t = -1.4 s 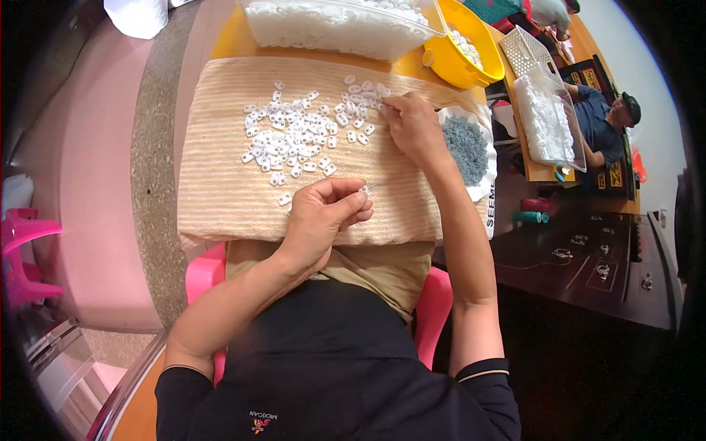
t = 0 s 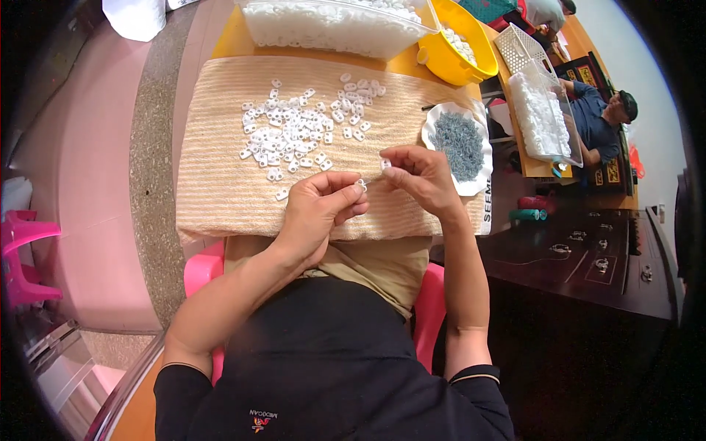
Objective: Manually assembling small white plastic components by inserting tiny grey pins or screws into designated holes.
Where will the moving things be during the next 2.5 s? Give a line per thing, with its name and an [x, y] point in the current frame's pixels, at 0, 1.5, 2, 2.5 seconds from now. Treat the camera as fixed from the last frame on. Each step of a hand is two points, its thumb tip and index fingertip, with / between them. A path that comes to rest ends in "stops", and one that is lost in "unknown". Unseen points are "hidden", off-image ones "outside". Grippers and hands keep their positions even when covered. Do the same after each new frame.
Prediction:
small white two-hole plastic piece: [386, 164] [370, 190] stops
right hand: [385, 170]/[380, 156] [374, 200]/[365, 180] stops

